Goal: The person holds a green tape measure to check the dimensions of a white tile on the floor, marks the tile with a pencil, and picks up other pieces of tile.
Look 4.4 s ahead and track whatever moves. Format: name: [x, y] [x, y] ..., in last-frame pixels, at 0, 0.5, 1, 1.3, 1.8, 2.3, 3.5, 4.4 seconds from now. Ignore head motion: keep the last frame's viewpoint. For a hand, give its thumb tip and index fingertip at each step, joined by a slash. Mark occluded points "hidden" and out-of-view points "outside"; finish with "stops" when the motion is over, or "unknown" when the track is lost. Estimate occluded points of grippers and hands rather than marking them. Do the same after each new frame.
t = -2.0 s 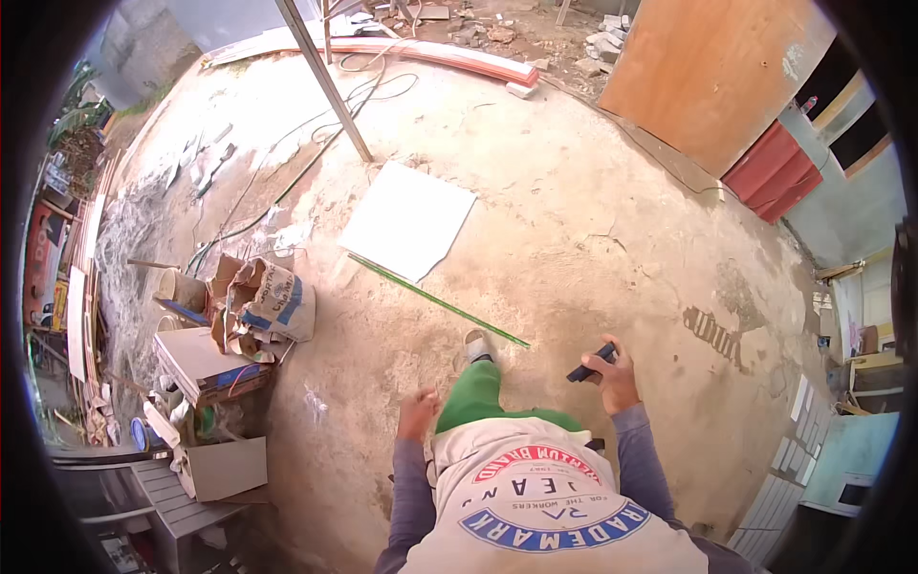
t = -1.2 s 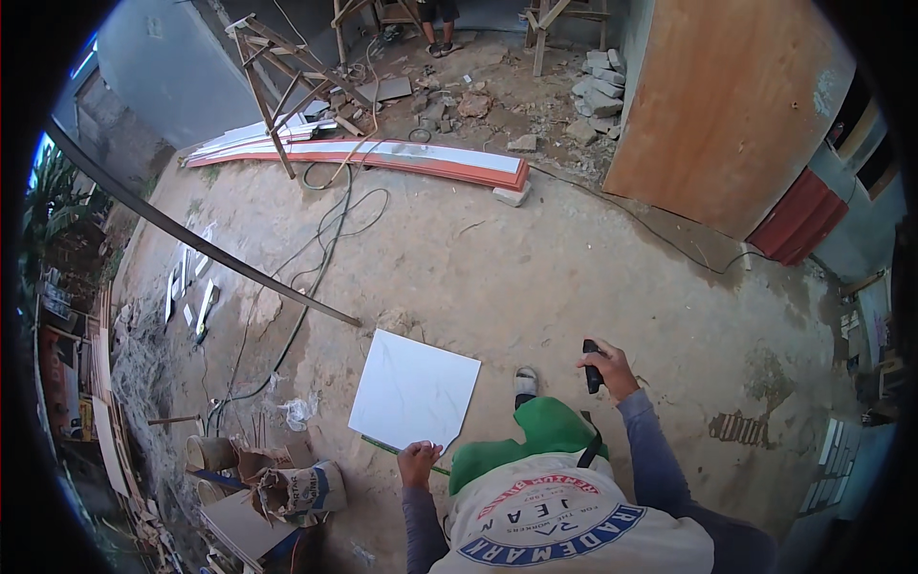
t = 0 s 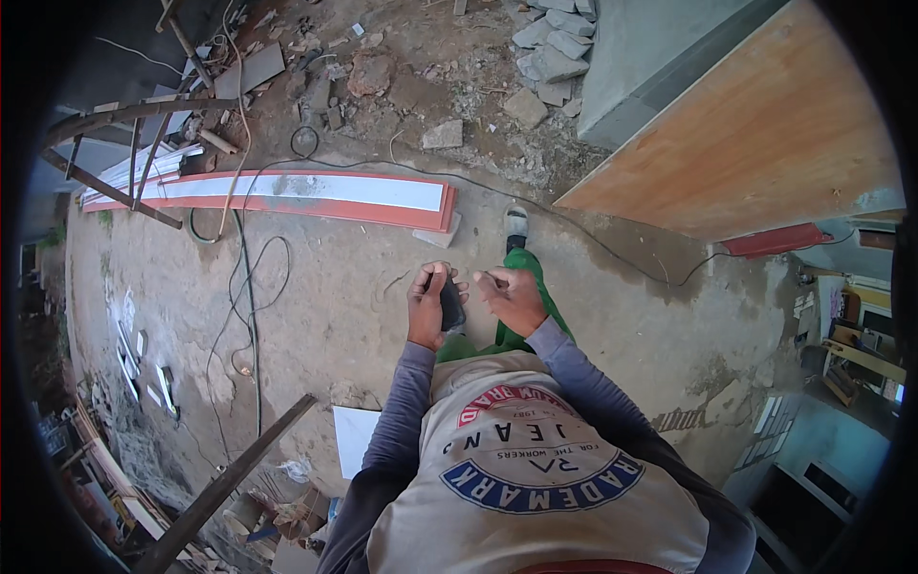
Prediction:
black phone: [449, 301] [418, 154] [400, 54] hidden hidden hidden hidden hidden
left hand: [438, 268]/[445, 270] [468, 158]/[474, 162] [402, 51]/[394, 53] [375, 98]/[367, 112] [394, 43]/[407, 55] outside outside outside
right hand: [476, 276]/[480, 290] [479, 158]/[479, 156] [418, 55]/[420, 56] [395, 7]/[398, 9] outside outside outside outside

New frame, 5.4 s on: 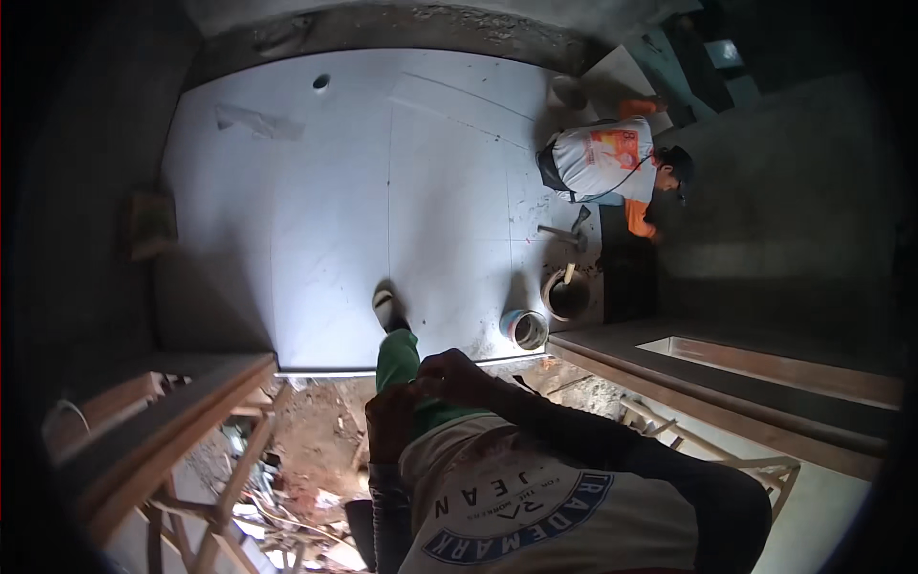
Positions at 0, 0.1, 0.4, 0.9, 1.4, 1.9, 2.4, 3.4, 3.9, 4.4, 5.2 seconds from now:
left hand: [413, 393]/[412, 391] [407, 371]/[406, 370] [352, 216]/[356, 228] [325, 217]/[322, 225] [340, 61]/[339, 62] outside/[436, 2] outside outside [622, 11]/[619, 9] [695, 44]/[693, 44] [715, 87]/[713, 87]
right hand: [425, 398]/[428, 394] [420, 368]/[421, 369] [487, 234]/[486, 247] [510, 62]/[508, 67] [508, 201]/[508, 210] [506, 109]/[503, 118] [574, 32]/[570, 33] [570, 25]/[565, 23] [669, 77]/[666, 77] [644, 57]/[643, 60] [689, 125]/[686, 123]

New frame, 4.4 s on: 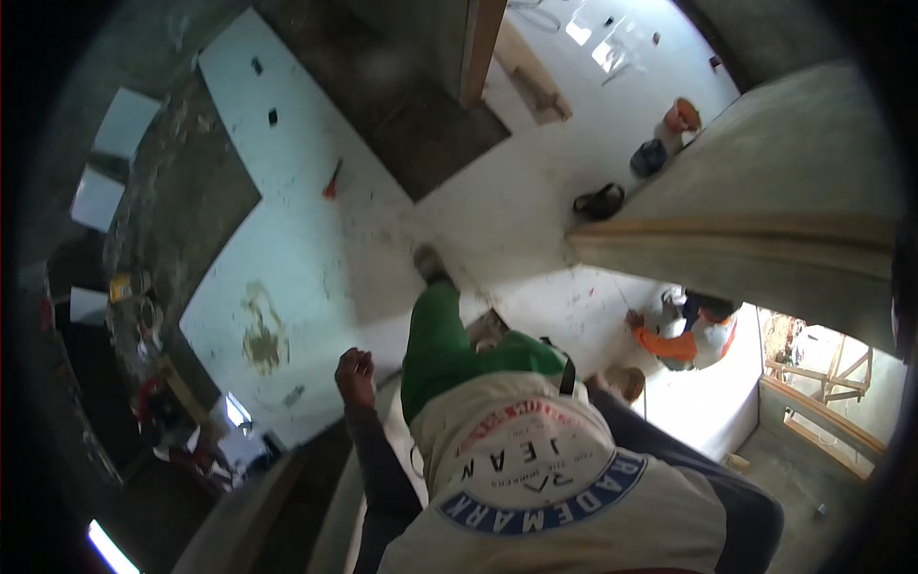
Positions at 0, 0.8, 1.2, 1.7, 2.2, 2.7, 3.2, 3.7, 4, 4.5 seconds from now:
hammer with wooden handle: [541, 95] [541, 95] [541, 95] [541, 109] [540, 127] [539, 152] [402, 286] [350, 315] [384, 351] hidden
hatchet with wooden handle: hidden hidden hidden hidden hidden [339, 107] [401, 62] [498, 132] [579, 227] [659, 356]
left hand: [349, 350]/[358, 354] [364, 194]/[367, 200] [392, 142]/[387, 149] [398, 123]/[392, 122] [378, 113]/[371, 109] [324, 117]/[316, 112] [374, 62]/[370, 63] [467, 118]/[461, 114] [529, 176]/[522, 167] [653, 346]/[655, 333]
right hand: [580, 391]/[583, 387] [572, 222]/[571, 227] [541, 130]/[543, 136] [554, 74]/[547, 82] [548, 68]/[551, 74] [547, 129]/[544, 139] [399, 276]/[406, 280] [342, 315]/[333, 316] [376, 355]/[371, 356] [452, 407]/[445, 403]

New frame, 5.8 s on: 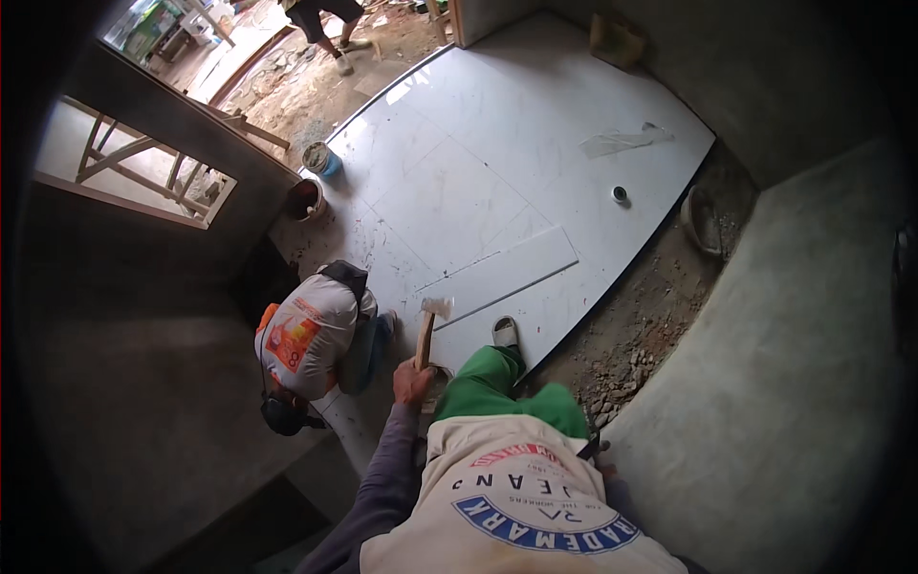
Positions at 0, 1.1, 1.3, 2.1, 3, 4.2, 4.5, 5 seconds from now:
hammer with wooden handle: hidden [484, 73] [464, 80] [388, 18] hidden [269, 43] [268, 68] [263, 81]
hatchet with wooden handle: [427, 333] [300, 162] [286, 144] [261, 74] [226, 94] [234, 98] [244, 99] [259, 95]
left hand: [433, 361]/[426, 357] [319, 163]/[317, 173] [296, 148]/[295, 160] [268, 69]/[267, 78] [229, 88]/[229, 95] [237, 91]/[237, 95] [247, 95]/[246, 98] [260, 95]/[259, 99]
right hand: [592, 470]/[596, 468] [496, 99]/[505, 103] [480, 105]/[497, 105] [404, 32]/[416, 32] [310, 26]/[318, 23] [279, 44]/[285, 41] [274, 71]/[280, 71] [270, 86]/[276, 87]

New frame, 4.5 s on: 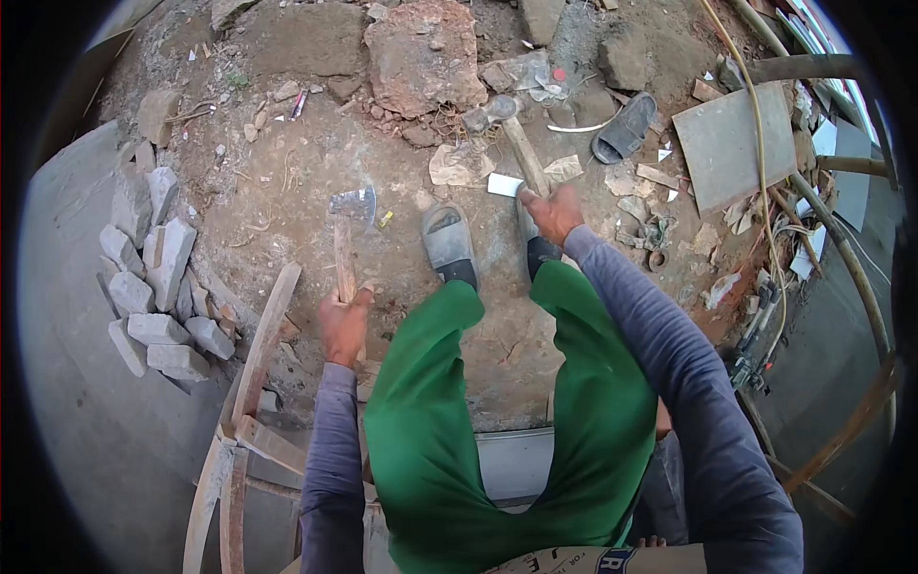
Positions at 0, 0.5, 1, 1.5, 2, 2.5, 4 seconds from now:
hammer with wooden handle: [521, 146] [459, 94] stops
hatchet with wooden handle: [344, 244] [400, 134] [507, 68] [543, 116] [519, 92] [482, 59] [536, 93]
small silver coin: hidden hidden [483, 142] [445, 82] [451, 64] [450, 61] [415, 96]
left hand: [368, 288]/[362, 293] [409, 179]/[396, 191] [478, 151]/[464, 148] [436, 85]/[437, 79] [452, 69]/[443, 66] [451, 67]/[447, 65] [399, 97]/[399, 102]
right hand: [523, 198]/[539, 204] [461, 183]/[476, 185] [502, 87]/[508, 97] [538, 143]/[545, 144] [515, 111]/[522, 103] [483, 76]/[499, 71] [534, 104]/[540, 115]

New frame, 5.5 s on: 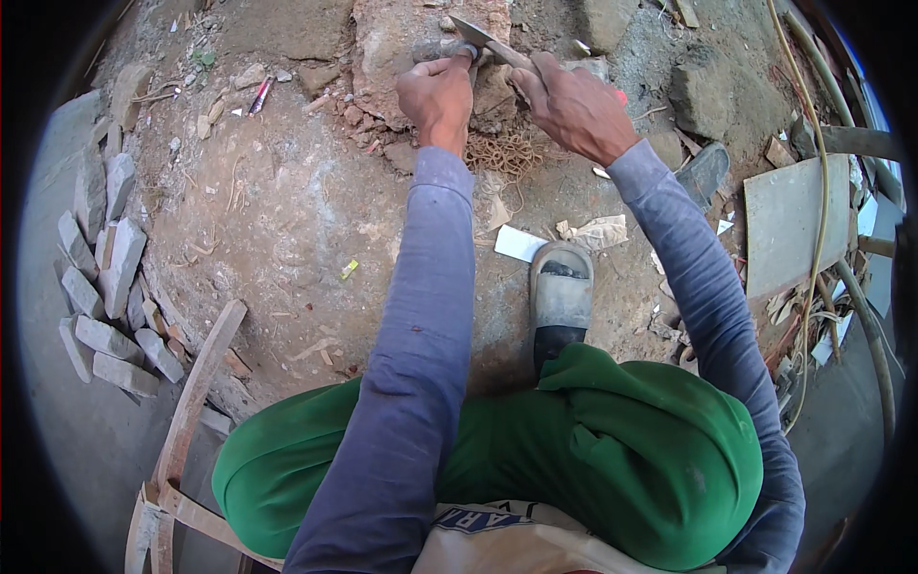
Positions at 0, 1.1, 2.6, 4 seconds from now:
right hand: [521, 76]/[545, 75] [526, 84]/[552, 80] [535, 90]/[560, 92] [534, 79]/[561, 78]

